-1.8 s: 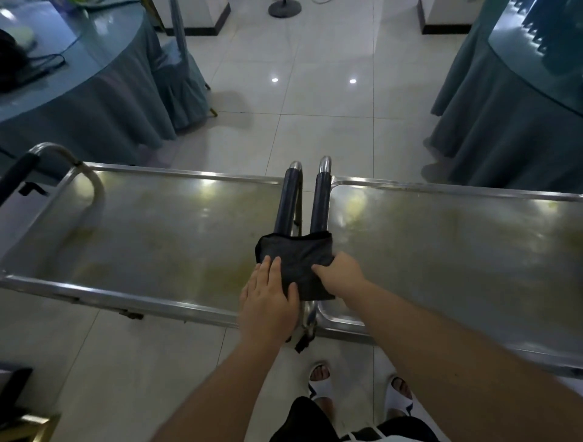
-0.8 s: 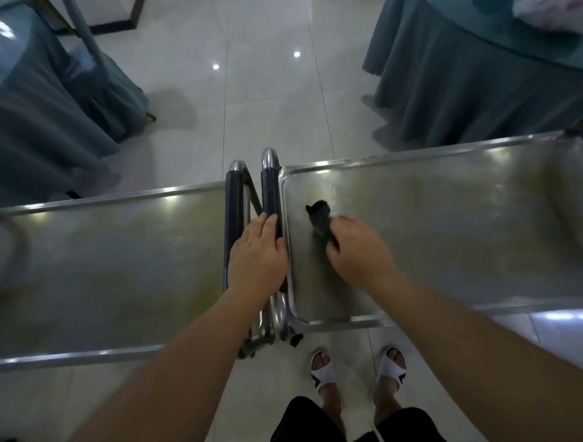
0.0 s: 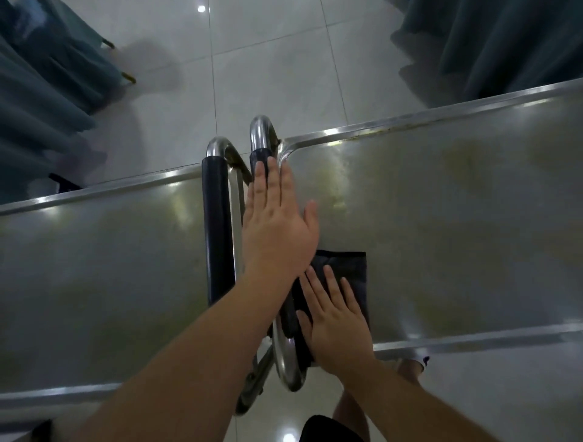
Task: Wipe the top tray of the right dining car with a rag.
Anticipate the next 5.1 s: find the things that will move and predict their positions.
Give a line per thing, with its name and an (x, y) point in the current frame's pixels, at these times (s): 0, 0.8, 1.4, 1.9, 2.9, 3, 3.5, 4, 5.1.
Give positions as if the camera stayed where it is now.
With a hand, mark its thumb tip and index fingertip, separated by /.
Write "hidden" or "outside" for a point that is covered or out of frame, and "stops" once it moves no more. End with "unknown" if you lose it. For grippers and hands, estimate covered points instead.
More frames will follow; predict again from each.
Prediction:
dark gray rag: (330, 292) (320, 202) (370, 271) (351, 156) (421, 208) (416, 179) (437, 184) (503, 272) (549, 253)
right hand: (301, 310)/(307, 276) (291, 224)/(298, 187) (346, 289)/(346, 253) (327, 171)/(330, 143) (393, 225)/(392, 192) (386, 194)/(387, 163) (406, 199)/(407, 167) (466, 289)/(461, 250) (509, 274)/(499, 234)

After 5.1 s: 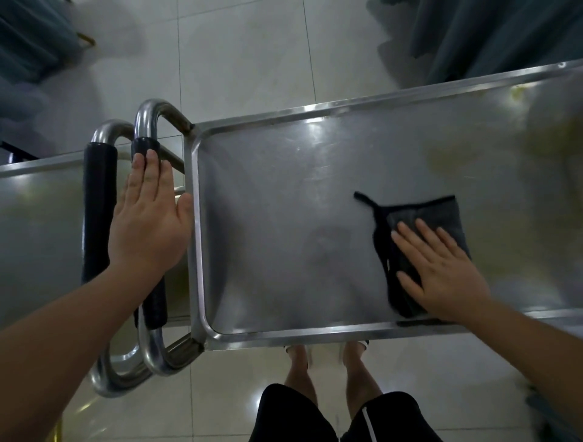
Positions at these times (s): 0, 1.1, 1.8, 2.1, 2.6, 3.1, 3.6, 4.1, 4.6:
dark gray rag: (423, 255) (422, 277) (223, 298) (389, 239) (278, 242) (286, 224) (352, 184) (250, 202) (373, 135)
right hand: (399, 271)/(398, 232) (392, 288)/(402, 251) (207, 319)/(200, 283) (364, 251)/(372, 212) (247, 248)/(266, 214) (269, 245)/(264, 209) (318, 180)/(348, 159) (240, 225)/(230, 191) (340, 129)/(374, 115)

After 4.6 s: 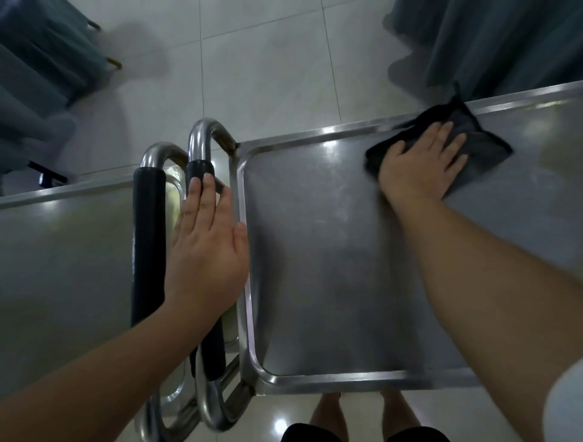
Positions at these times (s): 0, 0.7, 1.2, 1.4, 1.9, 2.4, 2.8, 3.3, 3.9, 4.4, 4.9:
dark gray rag: (437, 150) (337, 155) (420, 128) (300, 158) (270, 293) (342, 329) (422, 324) (513, 320) outside outside outside
left hand: (237, 220)/(219, 185) (237, 220)/(222, 187) (236, 222)/(220, 187) (236, 223)/(219, 187) (239, 217)/(219, 179) (248, 227)/(237, 184) (289, 255)/(289, 214) (438, 264)/(417, 228) (486, 259)/(457, 227) (457, 253)/(427, 222) (452, 255)/(425, 223)
right hand: (401, 145)/(436, 129) (317, 173)/(313, 139) (385, 123)/(406, 104) (271, 167)/(280, 132) (234, 317)/(235, 277) (319, 356)/(316, 311) (385, 323)/(394, 282) (470, 327)/(478, 282) outside outside outside/(578, 193)

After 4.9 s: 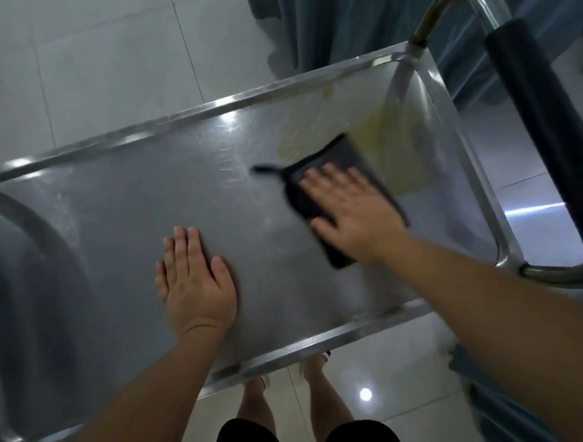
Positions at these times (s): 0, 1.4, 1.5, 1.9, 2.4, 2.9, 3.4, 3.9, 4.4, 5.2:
dark gray rag: (344, 200) (372, 115) (312, 122) (228, 135) (386, 79) (422, 113) (479, 260) (406, 209) (356, 84) (380, 275)
right hand: (317, 219)/(310, 179) (340, 102)/(373, 86) (282, 111)/(311, 85) (202, 152)/(189, 118) (357, 73)/(368, 40) (401, 112)/(423, 83) (450, 260)/(480, 230) (379, 219)/(388, 179) (324, 86)/(341, 50) (352, 291)/(355, 247)

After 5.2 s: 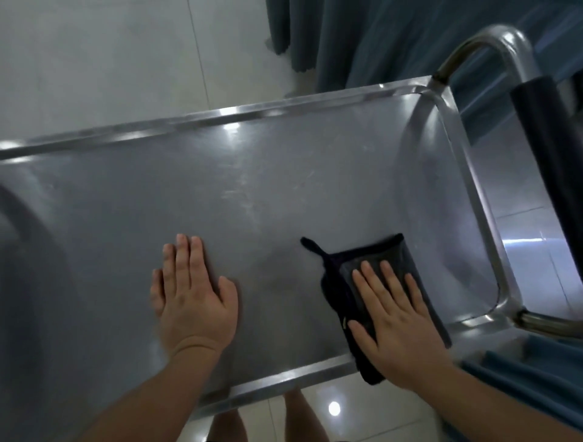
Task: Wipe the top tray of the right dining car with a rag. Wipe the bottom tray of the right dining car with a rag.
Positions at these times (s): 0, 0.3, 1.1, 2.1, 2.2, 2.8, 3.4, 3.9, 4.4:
dark gray rag: (384, 305) (329, 177) (320, 313) (217, 134) (217, 134) (207, 324) (201, 385) outside outside
left hand: (218, 277)/(187, 240) (218, 277)/(187, 240) (218, 277)/(188, 238) (145, 282)/(122, 241) (144, 283)/(121, 242) (130, 280)/(124, 241) (100, 354)/(100, 307) outside outside
right hand: (354, 318)/(361, 273) (299, 183)/(311, 147) (288, 327)/(302, 280) (178, 135)/(205, 97) (179, 134)/(205, 97) (165, 341)/(186, 287) (205, 419)/(170, 382) outside outside

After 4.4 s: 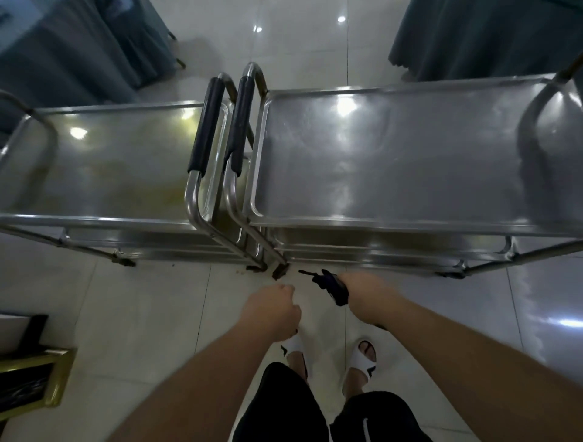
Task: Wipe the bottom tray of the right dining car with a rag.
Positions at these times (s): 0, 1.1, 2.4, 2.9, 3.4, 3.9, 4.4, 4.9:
dark gray rag: (333, 286) (304, 243) (322, 208) (304, 218) (288, 207) (288, 198) (288, 235) (314, 242)
left hand: (295, 303)/(290, 288) (275, 260)/(270, 252) (264, 231)/(262, 237) (265, 232)/(264, 239) (265, 232)/(262, 239) (265, 231)/(262, 239) (265, 231)/(266, 236) (268, 233)/(259, 234)
right hand: (347, 298)/(341, 292) (312, 248)/(304, 239) (310, 206)/(316, 201) (298, 224)/(297, 209) (279, 213)/(281, 204) (278, 204)/(278, 191) (278, 248)/(273, 231) (308, 254)/(304, 239)

